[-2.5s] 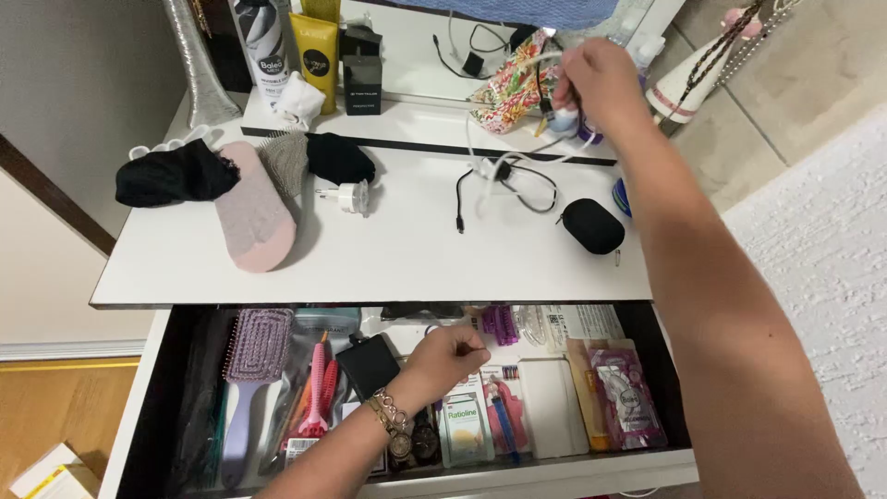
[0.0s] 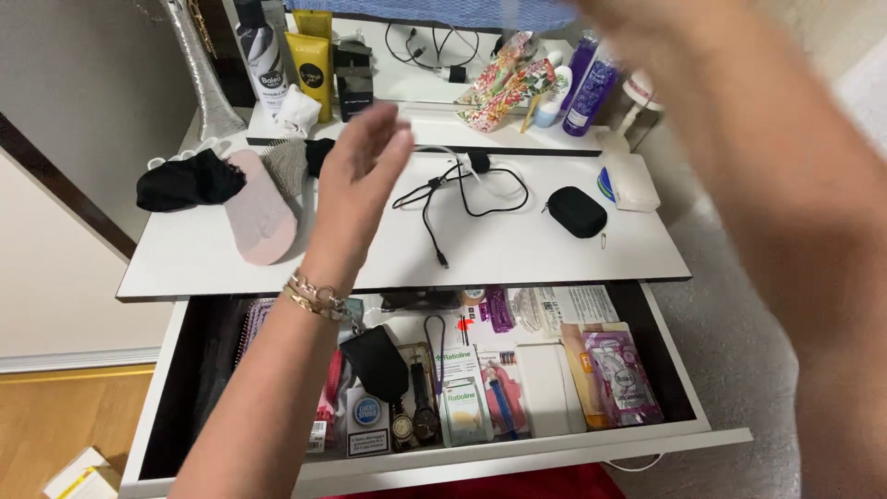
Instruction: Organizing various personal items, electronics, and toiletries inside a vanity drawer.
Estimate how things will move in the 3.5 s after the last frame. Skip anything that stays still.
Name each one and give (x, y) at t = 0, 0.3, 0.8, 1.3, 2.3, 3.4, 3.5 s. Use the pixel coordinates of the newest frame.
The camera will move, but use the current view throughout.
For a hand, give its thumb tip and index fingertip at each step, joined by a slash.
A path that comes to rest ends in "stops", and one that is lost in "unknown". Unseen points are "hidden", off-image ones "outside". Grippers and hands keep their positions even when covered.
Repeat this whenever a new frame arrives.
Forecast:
black charger with white cable: (471, 161) (424, 143) (348, 165) (320, 163) (337, 178) (501, 139) (469, 176)
black USB cable: (457, 198) (457, 198) (457, 198) (432, 176) (513, 232) stops
left hand: (409, 134)/(396, 107) (411, 149)/(419, 148) (278, 155)/(290, 147) (216, 162)/(227, 158) (213, 176)/(226, 171) (349, 205)/(345, 187) (410, 195)/(383, 146)
right hand: outside (376, 120)/(404, 119) (510, 156)/(527, 176) (496, 118)/(502, 130) (467, 177)/(481, 157) (514, 166)/(503, 113) (487, 206)/(479, 155)

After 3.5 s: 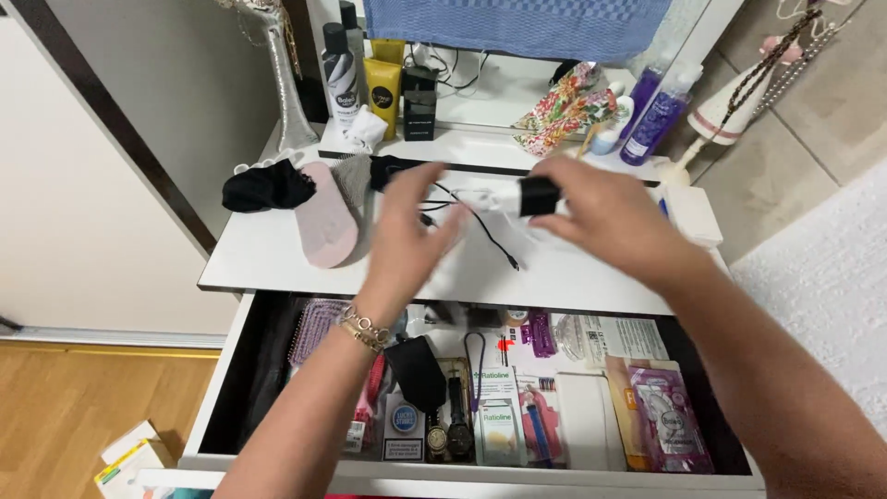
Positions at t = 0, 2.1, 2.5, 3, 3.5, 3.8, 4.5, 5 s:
black charger with white cable: (524, 197) hidden (237, 296) (327, 264) (383, 298) (361, 233) (382, 185) (402, 276)

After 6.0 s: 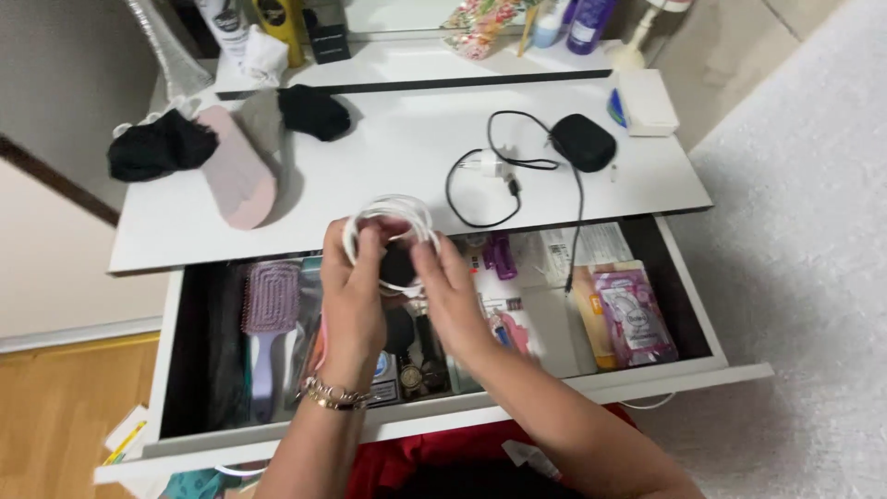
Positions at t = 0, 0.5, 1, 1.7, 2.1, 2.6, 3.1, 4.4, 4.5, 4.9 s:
black charger with white cable: (391, 249) (384, 253) (414, 243) (494, 332) (501, 324) (453, 351) (455, 314) (470, 312) (471, 306) (465, 306)
black soft pouch with clip: (399, 330) (399, 330) (399, 330) (371, 307) (397, 316) (395, 296) hidden (417, 252) stops
left hand: (367, 230)/(378, 227) (336, 209)/(375, 193) (331, 216)/(374, 194) (396, 344)/(403, 342) (398, 320)/(394, 323) (386, 289)/(393, 283) (405, 296)/(416, 288) (442, 292)/(442, 292) (446, 287)/(435, 287) (425, 280)/(419, 287)
right hand: (414, 243)/(404, 225) (384, 283)/(409, 228) (419, 285)/(441, 213) (504, 364)/(509, 303) (508, 354)/(517, 298) (464, 380)/(466, 310) (460, 345)/(473, 284) (460, 338)/(479, 279) (461, 336)/(484, 276) (464, 336)/(488, 273)

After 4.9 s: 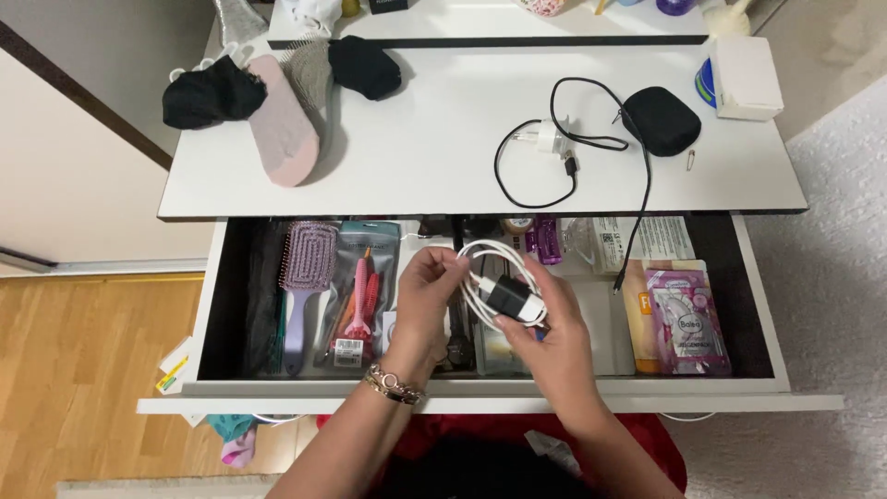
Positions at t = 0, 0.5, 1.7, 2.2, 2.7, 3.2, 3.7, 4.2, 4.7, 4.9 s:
black charger with white cable: (503, 288) (638, 243) (536, 309) (490, 313) (477, 306) (478, 308) (492, 309) (478, 300) (369, 238) (368, 237)
black soft pouch with clip: (441, 230) (441, 230) (401, 233) (396, 241) (413, 243) (426, 246) (383, 231) (127, 324) (140, 360) (160, 355)
left hand: (464, 256)/(456, 262) (432, 284)/(430, 288) (366, 186)/(403, 173) (352, 191)/(387, 176) (426, 229)/(432, 193) (415, 227)/(467, 219) (362, 213)/(404, 201) (102, 317)/(143, 282) (138, 346)/(165, 321) (159, 344)/(181, 323)
right hand: (498, 320)/(533, 257) (617, 289)/(669, 215) (540, 354)/(564, 268) (496, 346)/(508, 274) (474, 330)/(497, 263) (465, 329)/(493, 267) (503, 350)/(518, 273) (487, 326)/(486, 280) (376, 251)/(384, 232) (373, 248)/(383, 223)

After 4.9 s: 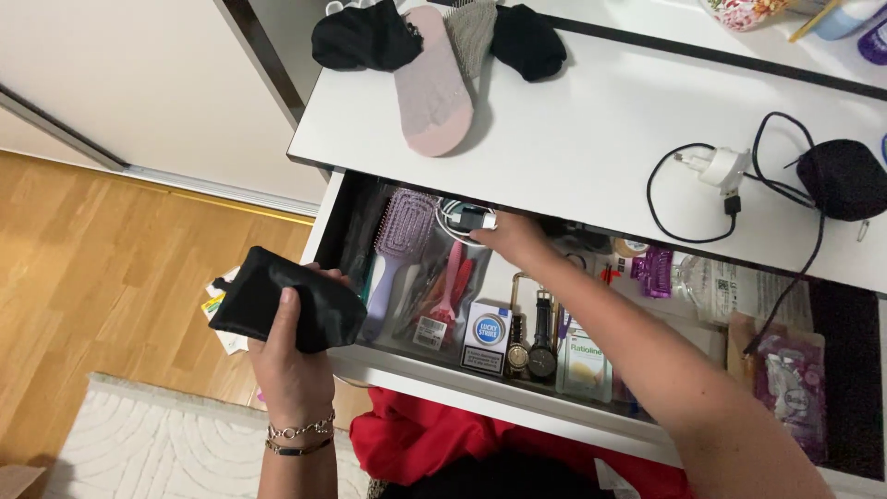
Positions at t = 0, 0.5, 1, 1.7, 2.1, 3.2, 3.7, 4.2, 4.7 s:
black USB cable: (748, 183) (748, 183) (748, 183) (745, 176) (860, 88) outside (698, 224) (632, 307) (643, 306)
black soft pouch with clip: (288, 302) (345, 292) (556, 166) (601, 150) stops
left hand: (290, 290)/(305, 272) (344, 284)/(365, 254) (462, 267)/(480, 243) (576, 331)/(581, 331) (586, 327)/(590, 327) (702, 250)/(702, 205) (685, 271)/(677, 283) (676, 336)/(629, 370) (644, 287)/(688, 323)
right hand: (471, 234)/(483, 209) (458, 258)/(463, 232) (613, 188)/(613, 180) (807, 174)/(812, 175) outside unknown

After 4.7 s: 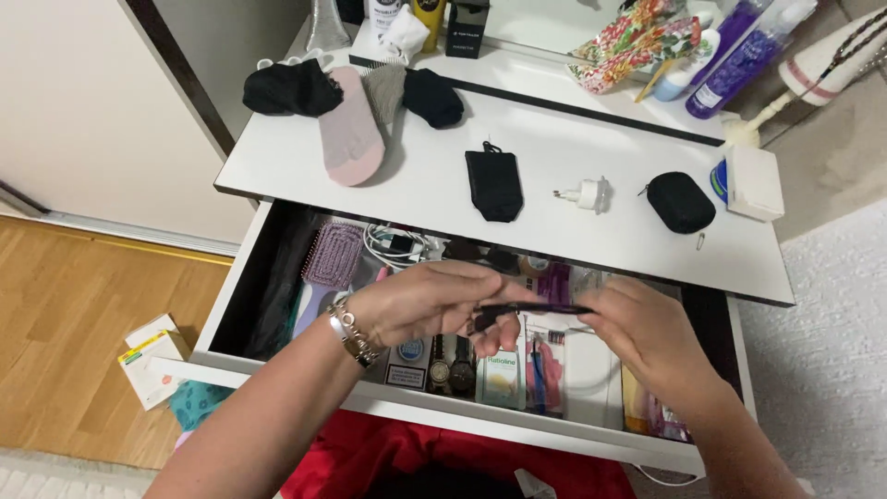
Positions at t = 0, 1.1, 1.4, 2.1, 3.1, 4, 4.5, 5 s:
black USB cable: (527, 309) (558, 352) (525, 304) (526, 305) (507, 311) (510, 306) (500, 281) (511, 289)
left hand: (501, 279)/(542, 310) (515, 315)/(513, 351) (495, 229)/(507, 251) (542, 330)/(500, 325) (523, 349)/(494, 327) (501, 270)/(492, 311) (487, 257)/(477, 298) (486, 260)/(466, 301)
right hand: (585, 317)/(575, 310) (562, 331)/(560, 324) (550, 295)/(534, 306) (567, 317)/(568, 329) (551, 313)/(536, 337) (535, 293)/(513, 294) (519, 318)/(523, 304) (505, 320)/(516, 291)

